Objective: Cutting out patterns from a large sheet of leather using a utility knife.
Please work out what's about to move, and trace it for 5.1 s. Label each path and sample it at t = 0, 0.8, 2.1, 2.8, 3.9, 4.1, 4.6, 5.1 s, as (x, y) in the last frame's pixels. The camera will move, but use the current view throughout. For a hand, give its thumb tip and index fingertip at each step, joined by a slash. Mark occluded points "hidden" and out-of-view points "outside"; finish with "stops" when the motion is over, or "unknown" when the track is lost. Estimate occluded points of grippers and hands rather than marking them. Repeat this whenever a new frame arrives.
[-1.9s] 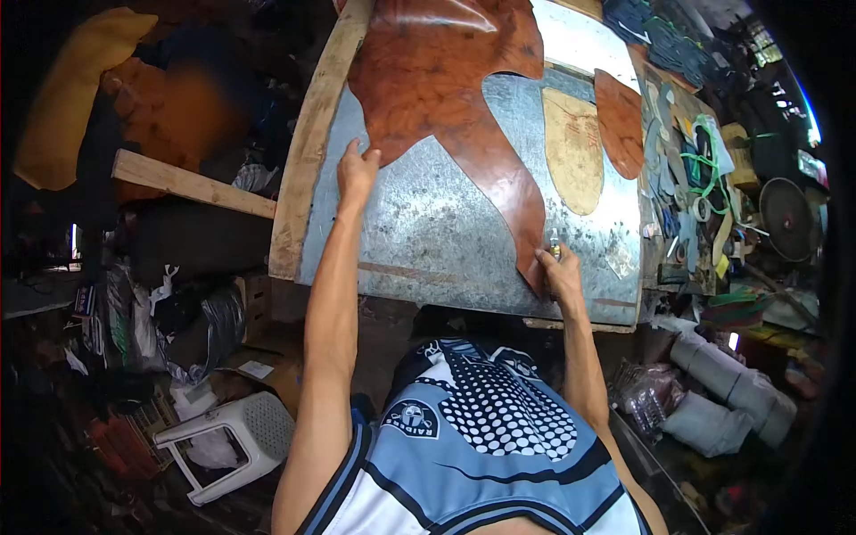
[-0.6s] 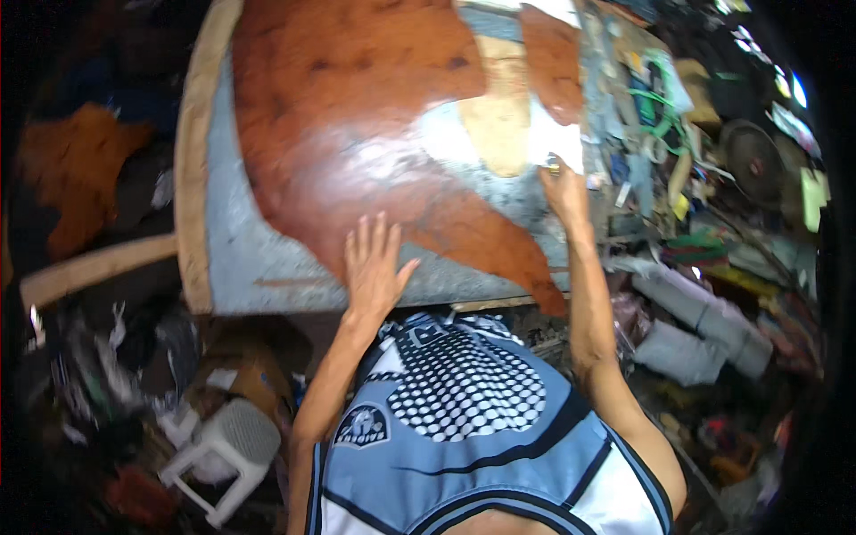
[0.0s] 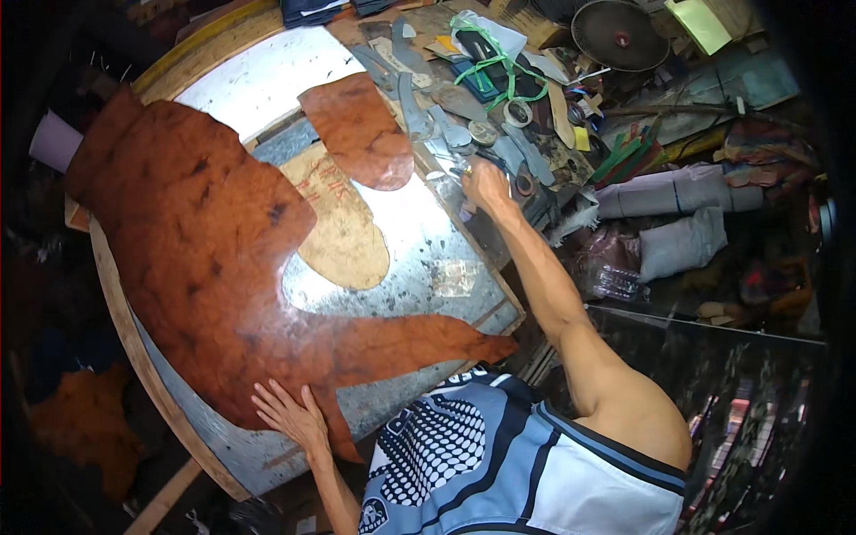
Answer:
utility knife: (461, 167) (419, 66) (427, 68) (476, 58) (544, 253) (537, 165) (488, 57) (471, 24)
green strap: (495, 64) (495, 64) (495, 64) (495, 64) (495, 64) (495, 64) (472, 78) outside
rounded metal template: hidden hidden (441, 106) (458, 91) (458, 105) stops
left hand: (301, 390)/(267, 382) (304, 408)/(267, 400) (301, 407)/(265, 399) (299, 400)/(264, 392) (343, 304)/(308, 288) (396, 224)/(366, 204) (407, 218)/(376, 195) (404, 226)/(374, 205)
right hand: (462, 176)/(466, 164) (415, 71)/(428, 70) (422, 77)/(435, 75) (473, 68)/(475, 63) (538, 251)/(540, 244) (535, 165)/(535, 158) (490, 70)/(490, 52) outside

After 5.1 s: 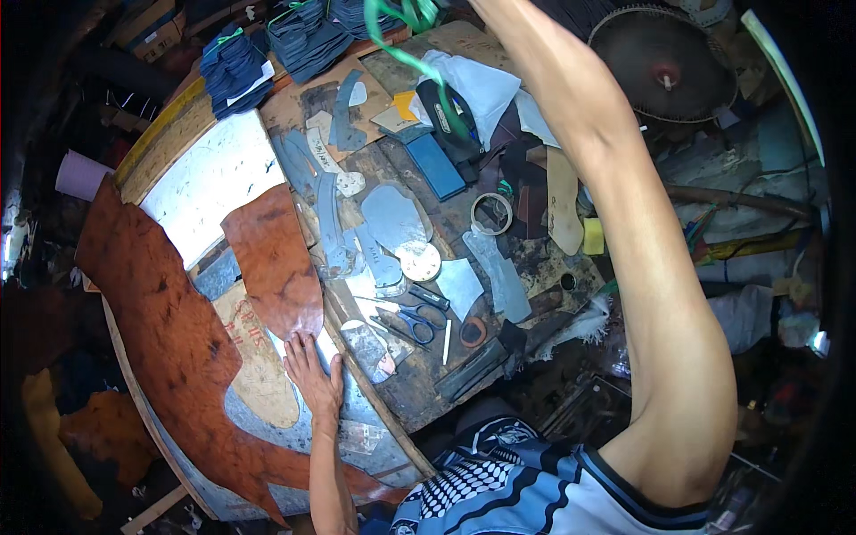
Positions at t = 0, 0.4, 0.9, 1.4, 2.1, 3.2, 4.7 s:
utility knife: (416, 80) (380, 46) (433, 126) (443, 136) (467, 95) hidden (429, 103)
green strap: (412, 33) (290, 112) (311, 133) stops
black zip pouch: (448, 118) (448, 118) (425, 119) (431, 123) (442, 111) (515, 77) (515, 77)
white plastic bag: (475, 91) (475, 91) (475, 91) (475, 91) (475, 91) (417, 99) (475, 40)
right hand: outside (388, 58)/(388, 49) (426, 145)/(445, 137) (430, 151)/(452, 149) (463, 101)/(461, 100) (434, 118)/(430, 114) (422, 111)/(429, 105)

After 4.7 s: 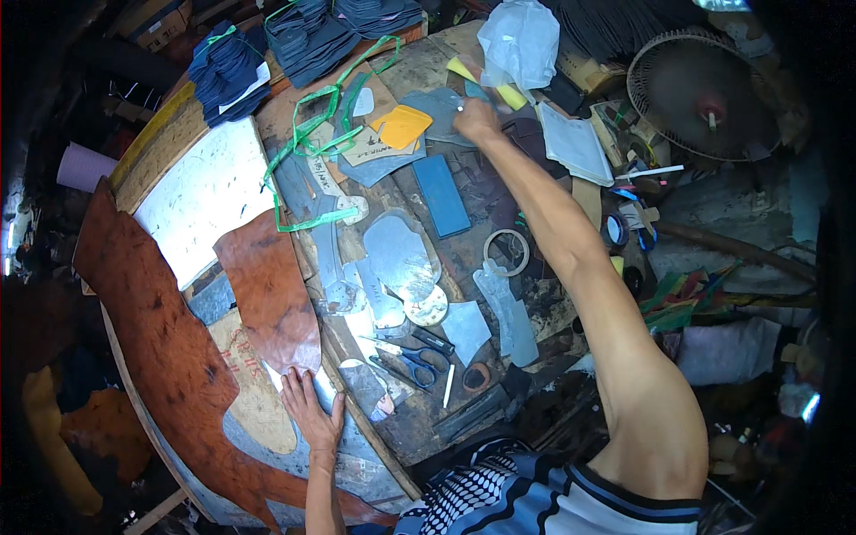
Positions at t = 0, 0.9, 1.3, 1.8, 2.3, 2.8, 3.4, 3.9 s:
utility knife: (460, 108) (480, 107) (460, 166) (469, 159) (531, 123) hidden hidden (469, 409)
rounded metal template with dark writing: (436, 114) (455, 112) (430, 167) (434, 167) (442, 165) (442, 165) hidden hidden
rounded metal template with white label: hidden hidden hidden hidden (489, 121) (476, 134) (383, 331) (380, 380)
right hand: (451, 118)/(459, 111) (469, 120)/(472, 108) (445, 193)/(460, 162) (454, 189)/(475, 154) (518, 120)/(517, 122) (517, 162)/(533, 153) (454, 340)/(453, 286) (438, 386)/(443, 368)

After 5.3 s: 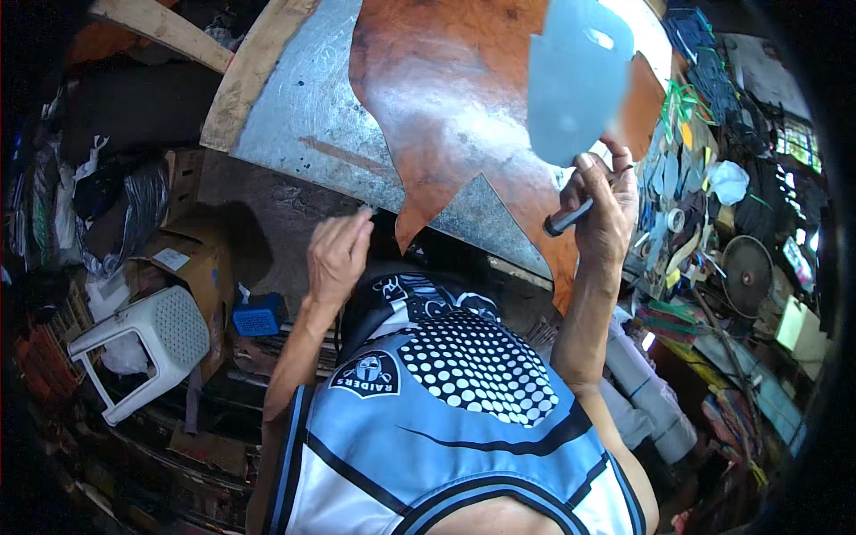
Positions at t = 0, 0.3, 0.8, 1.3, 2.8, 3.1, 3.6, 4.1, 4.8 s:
utility knife: (570, 217) (493, 208) (462, 211) (466, 211) (424, 152) (426, 153) (424, 165) (429, 201) (448, 214)
rounded metal template with white label: (578, 80) (424, 144) (422, 148) (425, 149) (429, 142) stops
left hand: (369, 227)/(368, 213) (375, 194)/(368, 173) (408, 194)/(391, 155) (412, 194)/(396, 160) (505, 180)/(465, 142) (503, 184)/(462, 152) (499, 181)/(459, 154) (478, 180)/(430, 169) (418, 176)/(425, 152)
right hand: (583, 159)/(594, 132) (477, 207)/(481, 181) (462, 213)/(460, 176) (466, 216)/(461, 176) (409, 176)/(407, 152) (406, 173)/(407, 152) (416, 188)/(413, 168) (438, 213)/(432, 194) (452, 220)/(444, 203)

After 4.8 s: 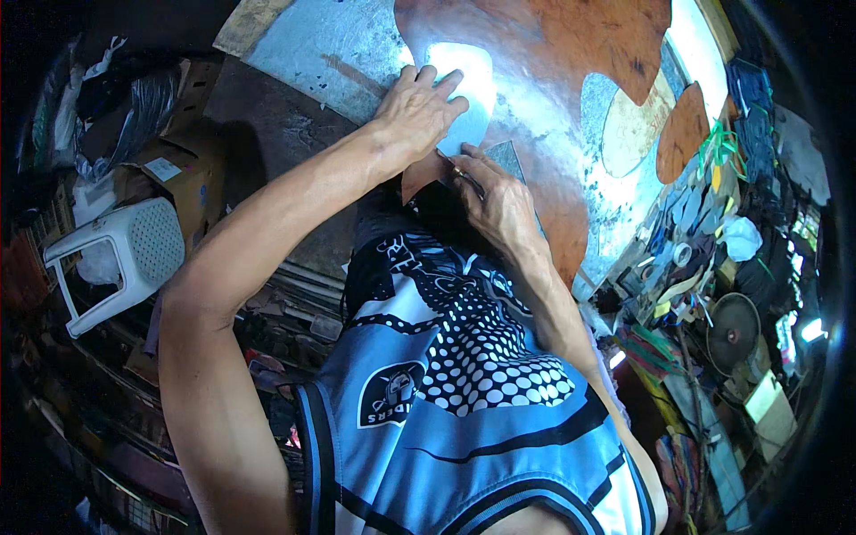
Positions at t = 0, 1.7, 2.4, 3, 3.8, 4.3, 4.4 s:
utility knife: (461, 174) (489, 149) (495, 126) (502, 86) (511, 51) (442, 78) (441, 79)
left hand: (439, 127)/(453, 103) (433, 129)/(455, 109) (434, 135)/(458, 117) (433, 130)/(462, 121) (436, 146)/(459, 120) (451, 146)/(459, 122) (454, 146)/(459, 122)
right hand: (465, 182)/(460, 162) (510, 153)/(487, 144) (507, 121)/(487, 121) (515, 80)/(497, 83) (520, 62)/(495, 53) (461, 84)/(445, 72) (461, 85)/(443, 72)

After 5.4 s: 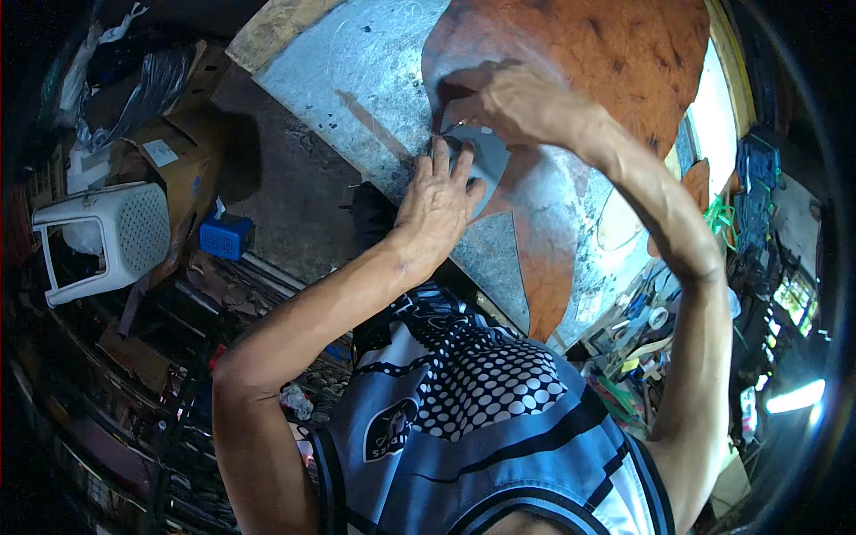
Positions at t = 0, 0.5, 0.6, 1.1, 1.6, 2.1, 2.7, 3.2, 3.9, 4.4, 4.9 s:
utility knife: (457, 124) (453, 107) (450, 106) (463, 96) (472, 90) (480, 99) (505, 117) (514, 130) (507, 159) (514, 161) (517, 158)
left hand: (449, 202)/(468, 180) (452, 200)/(471, 178) (449, 201)/(469, 178) (450, 201)/(469, 178) (447, 203)/(470, 177) (444, 202)/(473, 173) (436, 200)/(471, 173) (440, 205)/(466, 174) (439, 194)/(472, 171) (443, 196)/(465, 172) (433, 195)/(459, 166)
right hand: (481, 110)/(466, 106) (471, 93)/(448, 95) (469, 94)/(448, 95) (474, 89)/(456, 85) (486, 91)/(469, 88) (491, 102)/(472, 88) (522, 129)/(509, 111) (528, 141)/(520, 127) (513, 170)/(513, 156) (532, 175)/(518, 156) (531, 166)/(522, 149)

